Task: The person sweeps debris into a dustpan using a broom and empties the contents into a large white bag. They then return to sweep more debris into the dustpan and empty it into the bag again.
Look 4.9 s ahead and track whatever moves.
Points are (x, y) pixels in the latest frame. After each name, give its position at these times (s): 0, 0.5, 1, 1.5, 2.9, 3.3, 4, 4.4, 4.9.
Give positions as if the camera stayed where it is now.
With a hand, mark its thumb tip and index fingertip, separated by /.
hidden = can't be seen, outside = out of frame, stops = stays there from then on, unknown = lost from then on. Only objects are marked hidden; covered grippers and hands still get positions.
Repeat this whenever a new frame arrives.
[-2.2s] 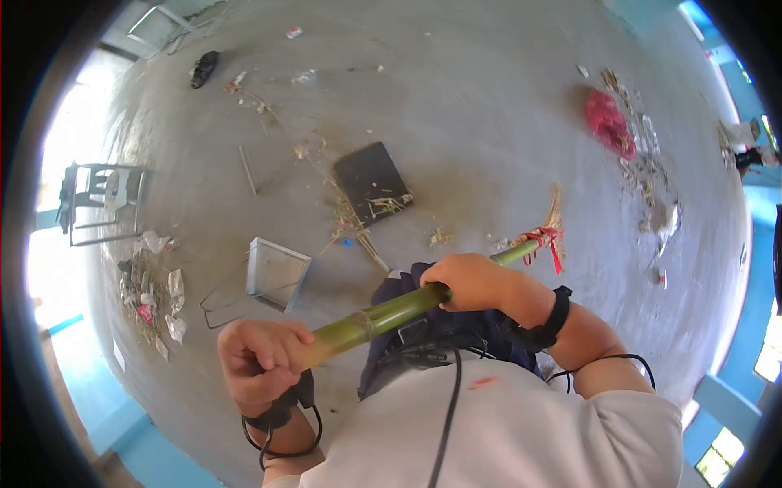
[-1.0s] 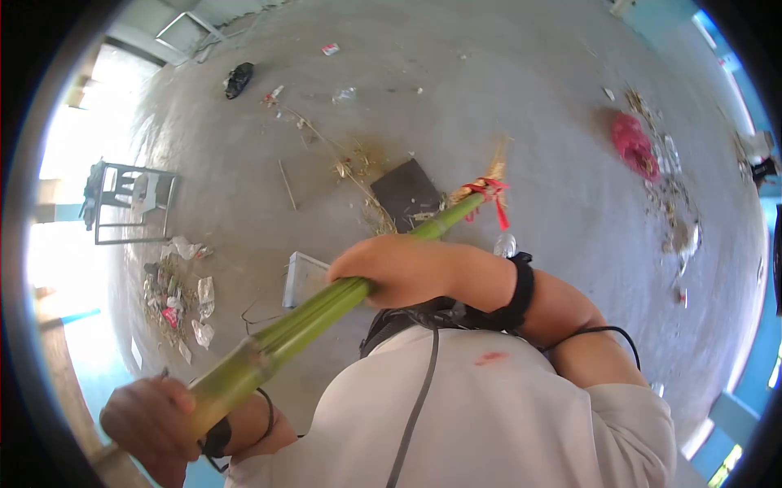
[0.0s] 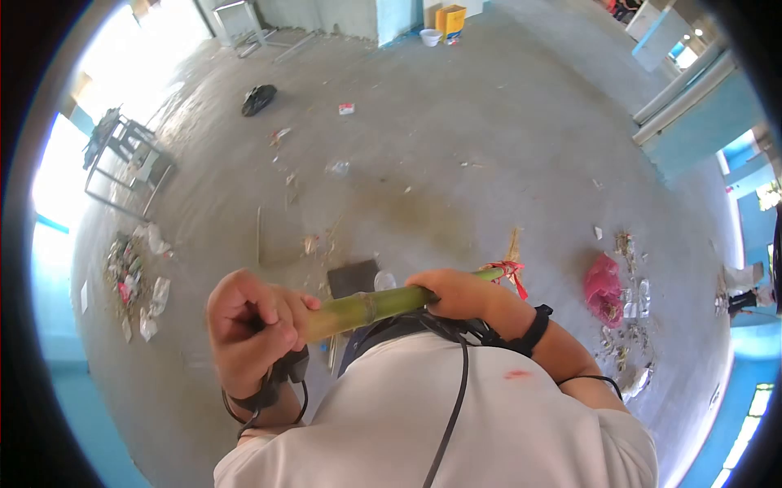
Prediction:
bamboo-handled straw broom: (422, 296) (478, 139) (502, 104) (412, 94) (325, 62) (350, 76) (403, 61) (307, 66) (265, 74)
red and white cigarette pack: (346, 109) (346, 109) (346, 109) (346, 109) (315, 34) (320, 128) (340, 255) stops
crumpled clear plastic: (338, 167) (338, 167) (338, 167) (338, 167) (338, 167) (303, 59) (330, 284) stops
long thin dry stalk: (303, 215) (303, 215) (303, 215) (303, 215) (303, 215) (299, 63) (322, 304) stops
left hand: (290, 321)/(265, 314) (429, 94)/(420, 92) (476, 70)/(471, 67) (444, 35)/(435, 36) (312, 57)/(308, 59) (373, 45)/(375, 43) (480, 36)/(486, 37) (320, 53)/(317, 52) (260, 67)/(258, 69)
right hand: (431, 306)/(409, 288) (484, 171)/(476, 160) (495, 138)/(484, 132) (404, 155)/(392, 160) (336, 79)/(332, 84) (357, 105)/(358, 111) (401, 92)/(408, 99) (315, 84)/(311, 93) (276, 89)/(272, 97)

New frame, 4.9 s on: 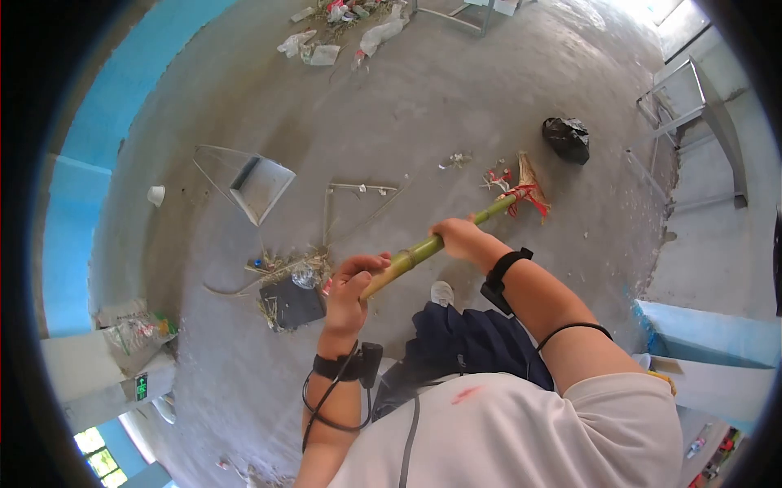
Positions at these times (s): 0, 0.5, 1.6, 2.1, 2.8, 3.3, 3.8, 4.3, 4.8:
bamboo-handled straw broom: (446, 238) (300, 337) (191, 483) (183, 421) (186, 377) (307, 478) (220, 189) (251, 115) (458, 99)
black square board: (293, 301) (293, 301) (293, 301) (293, 301) (155, 269) (309, 198) (309, 198) (234, 98) (303, 90)
red and white cigarette pack: (329, 287) (329, 287) (329, 287) (329, 287) (329, 287) (329, 287) (329, 287) (197, 109) (271, 240)
crumpled clear plastic: (305, 276) (305, 276) (305, 276) (305, 276) (160, 272) (321, 199) stops
long thin dry stalk: (299, 262) (299, 262) (299, 262) (299, 262) (121, 313) (232, 265) stops
left hand: (368, 277)/(369, 272) (230, 433)/(233, 433) unknown
right hand: (449, 244)/(434, 240) (318, 334)/(303, 333) outside (219, 423)/(215, 428) (237, 374)/(230, 392) (364, 450)/(372, 473) (292, 236)/(288, 250) (306, 148)/(310, 158) (487, 139)/(509, 158)

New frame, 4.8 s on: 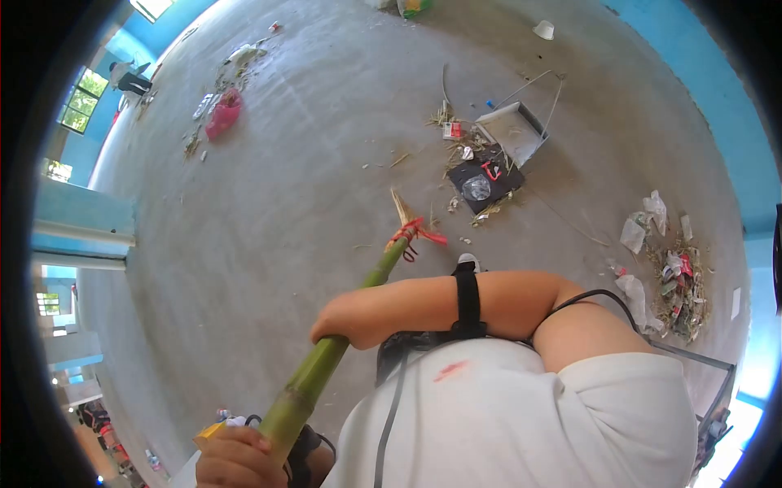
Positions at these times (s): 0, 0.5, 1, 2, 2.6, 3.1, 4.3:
bamboo-handled straw broom: (348, 317) (507, 209) (584, 142) (613, 101) (634, 130) (621, 104) (652, 199)
black square board: (485, 179) (552, 143) (597, 108) (597, 99) (594, 103) (594, 103) (630, 122)
metal dustpan with wire handle: (512, 132) (512, 132) (512, 132) (512, 132) (512, 132) (512, 132) (673, 127)
crumpled clear plastic: (477, 188) (561, 143) (609, 95) hidden hidden hidden hidden
left hand: outside (558, 347)/(517, 343) (701, 239)/(686, 238) (696, 144)/(688, 142) (762, 203)/(762, 208) (719, 112)/(717, 104) (738, 298)/(725, 316)
right hand: (352, 337)/(326, 346) (477, 246)/(453, 254) (549, 186)/(538, 189) (592, 134)/(585, 135) (625, 174)/(624, 178) (600, 150)/(597, 141) (618, 236)/(610, 236)

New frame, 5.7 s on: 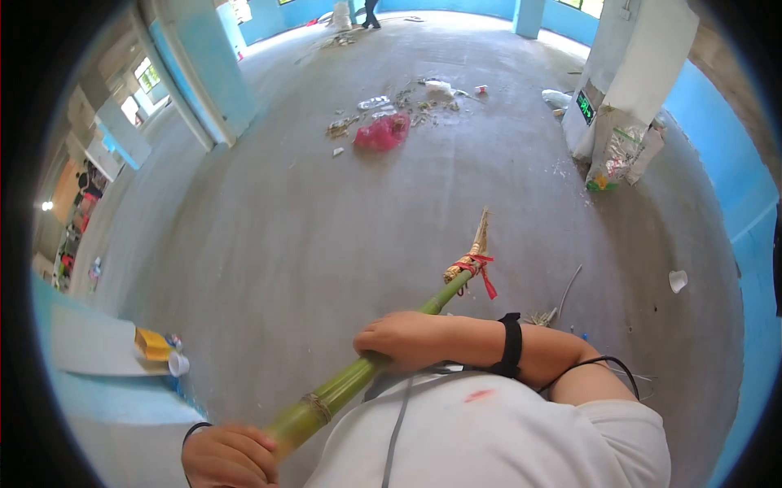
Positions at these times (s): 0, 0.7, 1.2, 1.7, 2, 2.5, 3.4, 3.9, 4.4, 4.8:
bamboo-handled straw broom: (397, 339) (323, 81) (315, 56) (321, 58) (325, 42) (355, 63) (398, 167) (455, 77) (494, 110) (592, 191)
pink plastic bag: (382, 132) (382, 132) (382, 132) (382, 132) (370, 91) (405, 149) (459, 300) (491, 301) (491, 301) (555, 329)
left hand: outside (274, 67)/(270, 66) (298, 54)/(299, 49) (300, 55)/(303, 52) (305, 30)/(305, 28) (324, 25)/(330, 20) (356, 117)/(360, 108) (418, 16)/(428, 9) (493, 38)/(504, 44) (581, 116)/(591, 107)
right hand: (385, 364)/(373, 355) (320, 117)/(313, 112) (316, 76)/(314, 71) (323, 75)/(323, 71) (327, 61)/(327, 58) (358, 83)/(358, 76) (419, 197)/(425, 192) (453, 104)/(464, 96) (488, 146)/(500, 142) (572, 209)/(581, 208)

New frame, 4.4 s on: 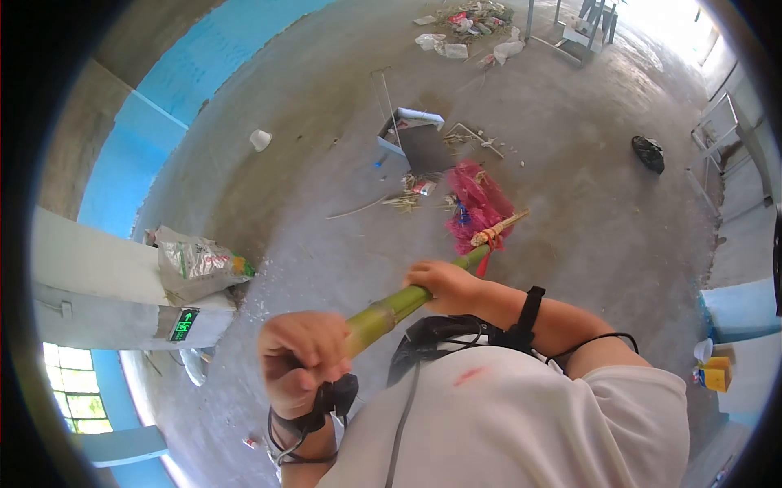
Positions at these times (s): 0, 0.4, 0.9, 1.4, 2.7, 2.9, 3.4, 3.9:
bamboo-handled straw broom: (428, 288) (391, 133) (358, 66) (322, 82) (373, 39) (441, 59) (442, 52) (376, 96)
black square board: (425, 149) (425, 149) (371, 31) (413, 135) (413, 135) (413, 135) (413, 135) (382, 57)
pink plastic bag: (478, 205) (448, 149) (427, 105) (415, 114) (445, 93) (474, 106) (473, 101) (416, 121)
left hand: (315, 392)/(299, 363) (335, 153)/(312, 141) (267, 54)/(254, 56) (263, 79)/(262, 80) (310, 33)/(307, 29) (388, 41)/(383, 36) (403, 32)/(397, 27) (350, 105)/(344, 98)
right hand: (424, 296)/(408, 286) (389, 172)/(384, 162) (359, 110)/(348, 101) (340, 117)/(332, 112) (390, 72)/(381, 67) (451, 91)/(440, 87) (443, 85)/(432, 81) (378, 127)/(371, 122)

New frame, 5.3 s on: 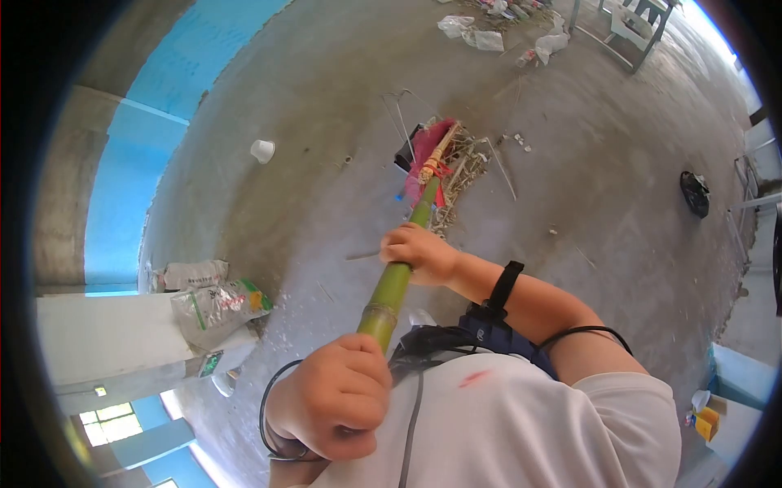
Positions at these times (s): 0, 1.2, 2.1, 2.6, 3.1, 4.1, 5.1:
bamboo-handled straw broom: (406, 250) (418, 82) (679, 297) (701, 315) (713, 277) (716, 166) (672, 175)
pink plastic bag: (426, 159) (453, 175) stops
black plastic bag: (694, 194) (694, 194) (694, 194) (694, 194) (694, 194) (687, 179) (576, 173)
left hand: (371, 426)/(349, 426) (184, 217)/(185, 207) (201, 183)/(200, 175) (399, 27)/(398, 22) (522, 16)/(525, 13) (663, 92)/(659, 89) (726, 206)/(712, 194)
right hand: (394, 273)/(385, 264) (416, 59)/(421, 59) (710, 284)/(712, 290) (711, 308)/(713, 312) (731, 281)/(730, 286) (712, 166)/(713, 161) (651, 210)/(645, 201)

